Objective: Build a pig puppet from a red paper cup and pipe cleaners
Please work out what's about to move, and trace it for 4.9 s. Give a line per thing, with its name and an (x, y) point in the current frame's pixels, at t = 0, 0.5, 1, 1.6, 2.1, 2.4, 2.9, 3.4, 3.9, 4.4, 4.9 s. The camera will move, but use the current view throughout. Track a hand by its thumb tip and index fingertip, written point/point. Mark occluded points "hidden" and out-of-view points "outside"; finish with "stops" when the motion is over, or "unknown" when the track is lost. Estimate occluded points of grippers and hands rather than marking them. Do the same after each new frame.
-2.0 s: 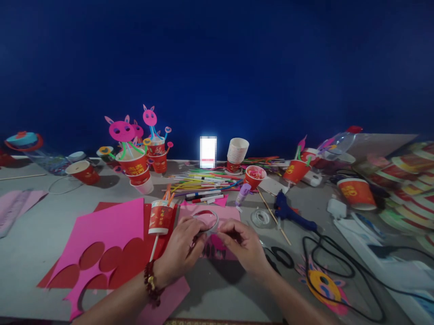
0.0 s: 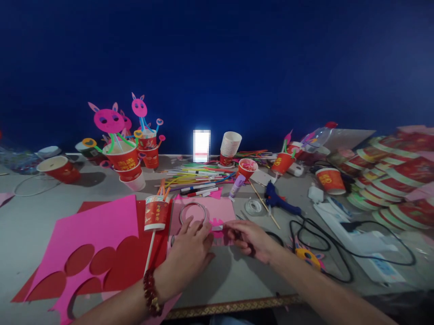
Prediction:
pink paper pig face: (216, 227) (216, 227) (216, 227) (218, 226) (218, 225) (218, 224) (219, 224) (203, 224) (210, 217) (208, 218) (209, 214)
left hand: (213, 252)/(214, 235) (209, 246)/(213, 240) (212, 245)/(215, 236) (217, 251)/(215, 234) (217, 252)/(217, 233) (218, 250)/(216, 232) (219, 251)/(219, 230) (202, 213)/(200, 220) (204, 217)/(201, 227) (205, 219)/(203, 225) (205, 219)/(205, 225)
right hand: (227, 225)/(223, 227) (225, 224)/(223, 230) (229, 235)/(218, 222) (226, 229)/(220, 215) (224, 226)/(220, 212) (228, 226)/(225, 209) (225, 223)/(223, 210) (209, 217)/(209, 196) (217, 216)/(217, 203) (215, 217)/(213, 218) (216, 218)/(210, 215)

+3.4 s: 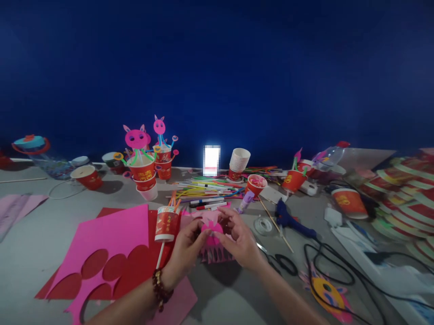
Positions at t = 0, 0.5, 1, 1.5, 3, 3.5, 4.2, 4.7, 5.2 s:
pink paper pig face: (212, 237) (217, 233) stops
left hand: (211, 227)/(208, 234) (212, 232)/(209, 242) (214, 233)/(211, 240) (213, 233)/(213, 240) (212, 239)/(216, 243) stops
right hand: (217, 232)/(217, 210) (225, 231)/(225, 218) (223, 232)/(221, 233) (224, 234)/(218, 230) (221, 236)/(218, 239) stops

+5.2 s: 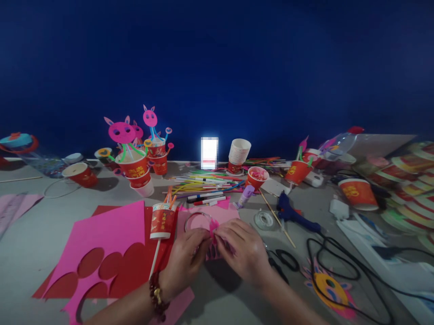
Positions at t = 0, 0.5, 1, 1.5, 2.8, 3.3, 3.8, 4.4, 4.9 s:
pink paper pig face: (213, 229) (213, 230) (213, 230) (212, 230) (214, 229) (210, 228) (208, 241) (224, 211) (215, 219)
left hand: (207, 240)/(214, 241) (207, 240)/(213, 243) (207, 239)/(212, 241) (207, 238)/(210, 243) (205, 231)/(206, 243) (201, 224)/(202, 232) (210, 240)/(210, 252) (183, 228)/(181, 214) (164, 219)/(150, 201)
right hand: (220, 234)/(214, 237) (219, 235)/(214, 240) (218, 233)/(215, 237) (217, 235)/(213, 235) (231, 224)/(231, 231) (232, 222)/(231, 227) (214, 237)/(215, 236) (233, 217)/(235, 220) (226, 224)/(227, 227)

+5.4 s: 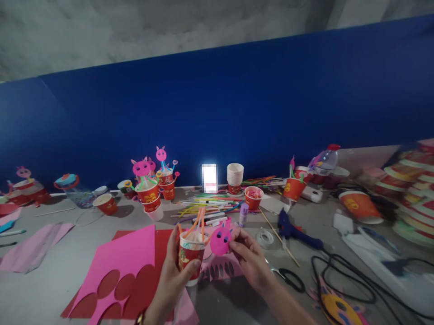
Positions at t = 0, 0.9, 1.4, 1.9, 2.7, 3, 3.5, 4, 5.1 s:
pink paper pig face: (221, 240) (237, 221) (232, 221) (239, 221) (232, 226) (225, 229) stops
red paper cup puppet body with orange straws and stick: (192, 258) (217, 275) (219, 280) stops
left hand: (195, 254)/(174, 226) (218, 263)/(215, 241) (221, 269)/(223, 252) (220, 271)/(223, 255) (222, 275)/(223, 258) (223, 272)/(221, 258) (221, 268)/(222, 252) stops
right hand: (230, 241)/(232, 243) (243, 224)/(248, 226) (238, 223)/(244, 227) (242, 222)/(245, 221) (237, 222)/(241, 220) (232, 225)/(236, 225) (231, 225)/(235, 227) stops

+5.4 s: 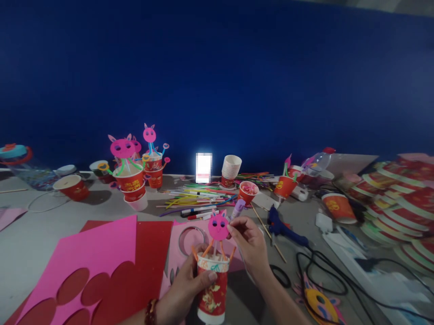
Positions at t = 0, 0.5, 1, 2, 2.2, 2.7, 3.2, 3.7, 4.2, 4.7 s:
red paper cup puppet body with orange straws and stick: (212, 288) (212, 288) (213, 289) (214, 291) (215, 291) (214, 293) (215, 292) (212, 302) (204, 300) (204, 300)
left hand: (215, 271)/(216, 252) (214, 272)/(216, 252) (215, 274)/(216, 251) (216, 276)/(216, 255) (215, 275)/(217, 255) (216, 280)/(216, 253) (213, 283)/(215, 244) (196, 257)/(220, 236) (197, 245)/(210, 231) (209, 251)/(219, 235)
right hand: (228, 225)/(231, 226) (227, 226)/(230, 226) (226, 227)/(228, 223) (224, 229)/(228, 220) (225, 230)/(228, 219) (225, 230)/(228, 215) (226, 229)/(229, 210) (231, 230)/(231, 207) (229, 228)/(231, 204) (224, 235)/(223, 215)

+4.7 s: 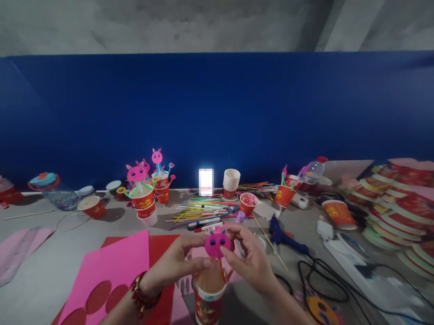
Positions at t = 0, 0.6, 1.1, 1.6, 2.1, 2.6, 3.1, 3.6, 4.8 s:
pink paper pig face: (218, 245) (216, 240) (215, 240) (217, 237) (217, 233) (220, 231) (214, 227) (189, 216) (197, 218)
red paper cup puppet body with orange straws and stick: (209, 301) (207, 295) (205, 289) (207, 284) (206, 281) (207, 278) (208, 275) (194, 280) (207, 268)
left hand: (211, 260)/(219, 246) (216, 247)/(221, 245) (216, 247)/(222, 245) (220, 245)/(222, 245) (219, 241)/(222, 243) (205, 236)/(209, 226) (212, 234)/(215, 234) (190, 223)/(198, 230) (202, 232)/(203, 229)
right hand: (224, 246)/(222, 229) (215, 237)/(221, 245) (213, 238)/(218, 245) (214, 235)/(224, 242) (214, 232)/(223, 239) (216, 228)/(225, 235) (221, 226)/(216, 221) (223, 280)/(213, 232) (272, 241)/(267, 228)

